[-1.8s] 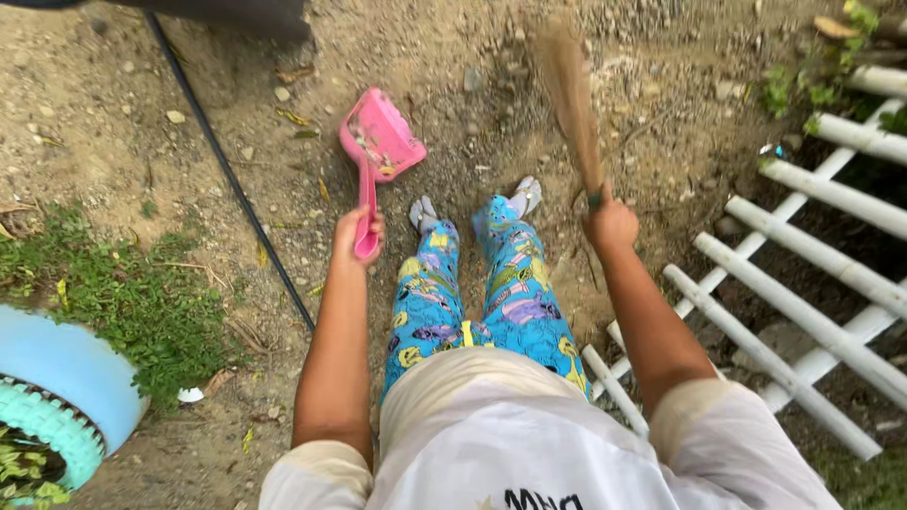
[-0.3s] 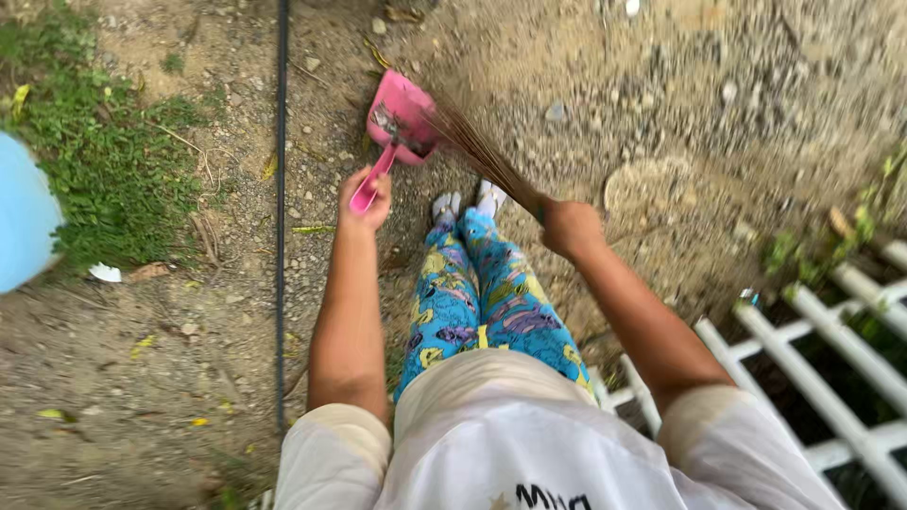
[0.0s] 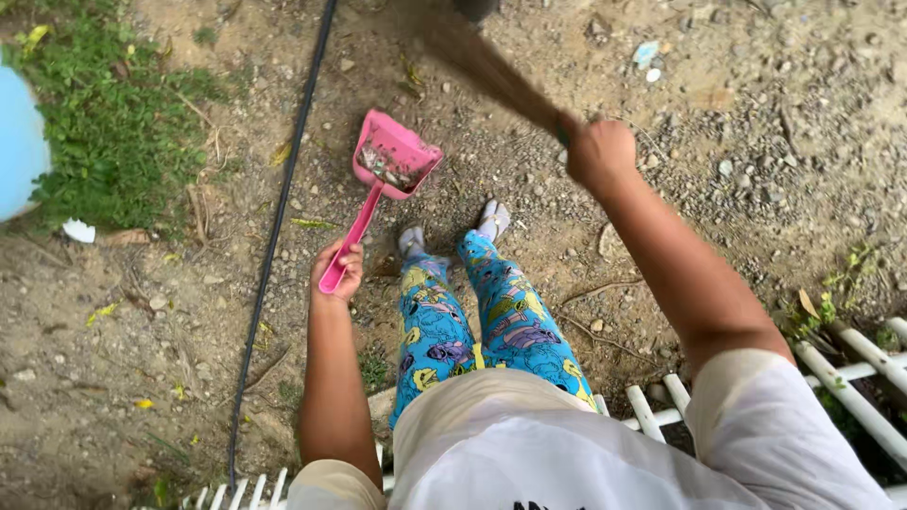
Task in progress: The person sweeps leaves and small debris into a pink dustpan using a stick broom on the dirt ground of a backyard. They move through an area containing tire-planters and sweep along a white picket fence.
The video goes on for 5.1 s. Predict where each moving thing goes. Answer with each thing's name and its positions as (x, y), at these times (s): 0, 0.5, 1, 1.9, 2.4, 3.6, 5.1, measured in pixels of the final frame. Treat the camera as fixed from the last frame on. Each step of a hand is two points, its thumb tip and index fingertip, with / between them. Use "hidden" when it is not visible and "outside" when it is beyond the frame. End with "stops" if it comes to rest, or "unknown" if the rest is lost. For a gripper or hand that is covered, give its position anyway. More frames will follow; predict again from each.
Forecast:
pink dustpan: (393, 162) (345, 187) (329, 195) (303, 203) (287, 205) outside (305, 369)
stick broom: (496, 78) (440, 163) (424, 220) (357, 232) (352, 200) outside (330, 291)
left hand: (337, 237)/(354, 232) (322, 211)/(331, 214) (298, 236)/(304, 238) (309, 232)/(316, 235) (266, 262)/(278, 265) (553, 248)/(445, 101) (386, 382)/(383, 372)
right hand: (583, 143)/(565, 111) (517, 240)/(506, 210) (482, 305)/(485, 283) (398, 303)/(405, 282) (408, 307)/(424, 261) (611, 188)/(695, 91) (402, 302)/(393, 278)

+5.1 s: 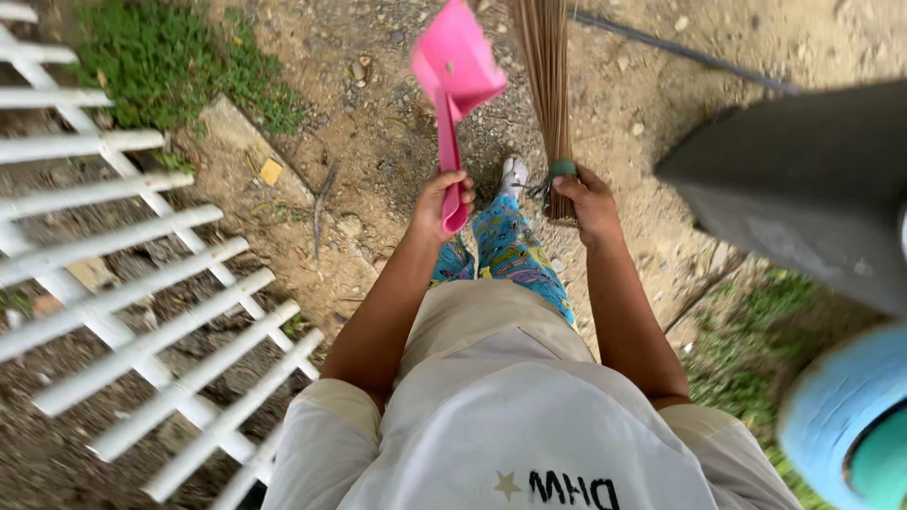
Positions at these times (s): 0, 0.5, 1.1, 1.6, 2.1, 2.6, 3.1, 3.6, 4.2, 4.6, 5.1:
pink dustpan: (455, 74) (385, 127) (345, 165) (332, 171) (323, 187) (291, 193) (316, 171) (318, 143) (171, 128) (151, 105) (163, 99)
stick broom: (548, 99) (488, 131) (445, 110) (294, 204) (263, 211) (236, 150) (282, 232) (247, 166) (223, 54) outside outside
left hand: (460, 173)/(453, 164) (432, 203)/(431, 196) (412, 225)/(408, 225) (389, 243)/(392, 241) (374, 255)/(375, 247) (356, 251)/(356, 240) (375, 232)/(371, 225) (376, 222)/(378, 213) (233, 201)/(237, 199) (171, 149)/(179, 149) (184, 151)/(192, 150)
right hand: (558, 178)/(559, 161) (540, 151)/(541, 160) (478, 120)/(480, 124) (337, 209)/(343, 217) (315, 232)/(316, 236) (276, 169)/(276, 180) (312, 216)/(317, 230) (291, 168)/(298, 182) (267, 62)/(275, 83) (317, 40)/(319, 44) (352, 32)/(353, 41)

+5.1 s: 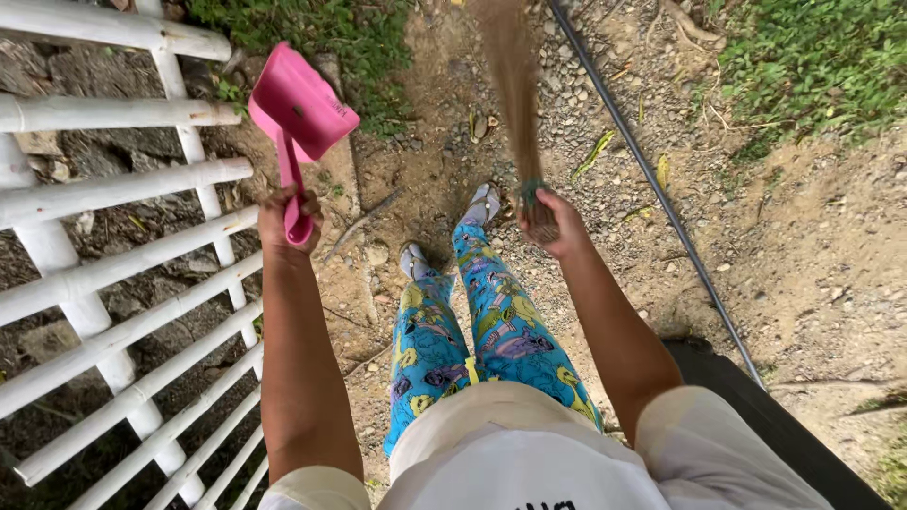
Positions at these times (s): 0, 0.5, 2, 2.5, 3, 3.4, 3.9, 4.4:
pink dustpan: (299, 111) (313, 108) (628, 10) outside (708, 14) (698, 40) (703, 58) outside
stick broom: (519, 113) (527, 134) (649, 161) (708, 172) (738, 155) (737, 109) (666, 222) (658, 115)
left hand: (291, 184)/(298, 182) (316, 176)/(322, 175) (500, 54)/(523, 66) (571, 24)/(577, 42) (615, 40)/(622, 58) (618, 64)/(616, 79) (632, 58)/(630, 70) outside
right hand: (536, 191)/(526, 184) (549, 210)/(544, 207) (590, 237)/(595, 229) (662, 227)/(663, 222) (696, 219)/(685, 212) (705, 195)/(692, 188) (631, 268)/(617, 260) (612, 153)/(605, 147)

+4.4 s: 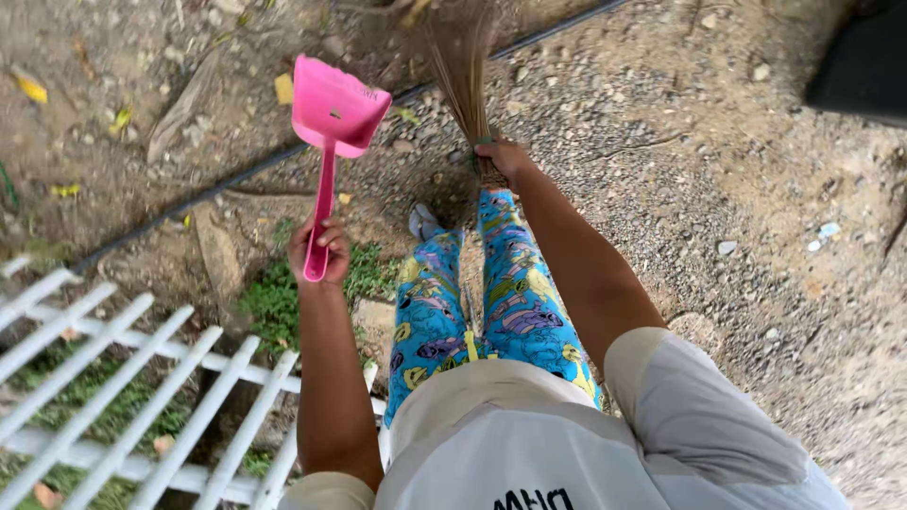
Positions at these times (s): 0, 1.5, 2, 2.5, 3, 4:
pink dustpan: (337, 116) (181, 247) (231, 238) (254, 223) (252, 224) (221, 268)
stick broom: (465, 85) (302, 137) (246, 80) (263, 79) (342, 52) (181, 149)
left hand: (305, 221)/(324, 210) (250, 335)/(253, 314) (288, 294)/(294, 281) (293, 269)/(296, 259) (293, 278)/(298, 266) (282, 313)/(284, 307)
right hand: (480, 148)/(478, 142) (363, 164)/(367, 166) (296, 94)/(303, 101) (325, 80)/(331, 91) (380, 29)/(390, 39) (244, 141)/(261, 155)

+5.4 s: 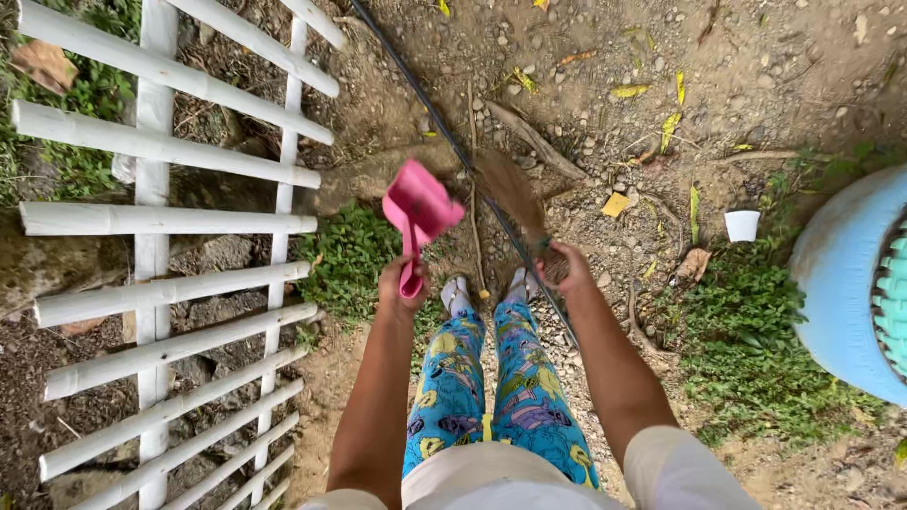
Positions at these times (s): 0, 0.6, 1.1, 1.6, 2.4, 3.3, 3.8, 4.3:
pink dustpan: (419, 210) (451, 161) (424, 131) (368, 85) (365, 45) outside outside outside
stick broom: (522, 210) (599, 203) (638, 141) (478, 97) outside (555, 20) (620, 34) (679, 68)
left hand: (407, 254)/(414, 250) (440, 222)/(448, 228) (418, 206)/(426, 209) (357, 144)/(367, 153) (354, 60)/(357, 64) (418, 34)/(424, 41) (444, 53)/(444, 55) (445, 29)/(448, 38)
right hand: (555, 236)/(548, 241) (615, 255)/(605, 260) (613, 230)/(609, 218) (509, 125)/(500, 135) (473, 25)/(463, 37) (551, 73)/(541, 77) (597, 99)/(590, 109) (654, 126)/(651, 137)

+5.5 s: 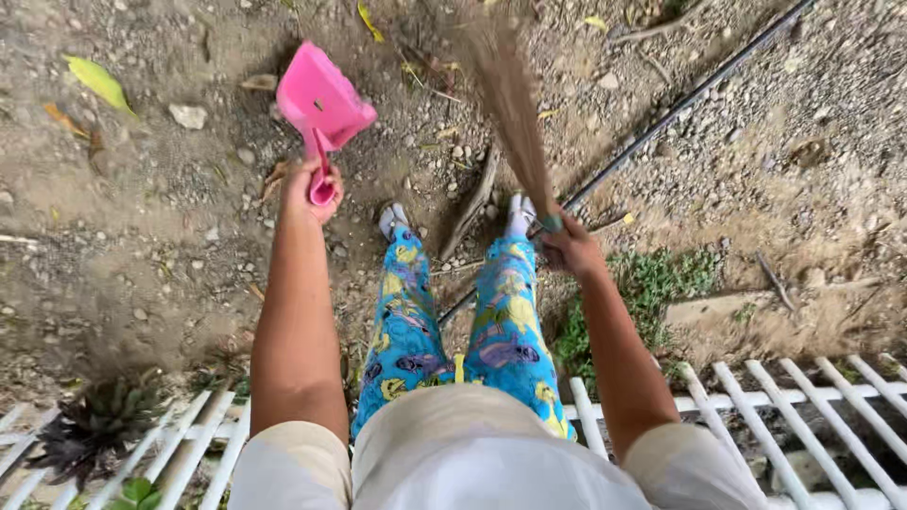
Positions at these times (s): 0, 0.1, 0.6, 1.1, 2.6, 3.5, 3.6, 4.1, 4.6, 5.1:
pink dustpan: (322, 105) (326, 106) (320, 102) (318, 102) outside outside outside outside outside outside
stick broom: (516, 130) (572, 143) (522, 177) (506, 145) outside (619, 10) (600, 5) outside (508, 28) outside
left hand: (318, 150)/(323, 154) (326, 155)/(330, 160) (321, 147)/(326, 152) (307, 151)/(312, 155) (479, 17)/(485, 26) outside/(373, 8) outside/(373, 9) outside/(357, 3) (359, 35)/(368, 46) (359, 70)/(376, 64)
right hand: (546, 229)/(548, 204) (560, 229)/(565, 212) (505, 255)/(512, 234) (490, 222)/(501, 206) (728, 72)/(707, 54) (636, 86)/(628, 80) (655, 111)/(640, 97) (554, 101)/(557, 81) (537, 132)/(529, 129) (581, 66)/(565, 85)

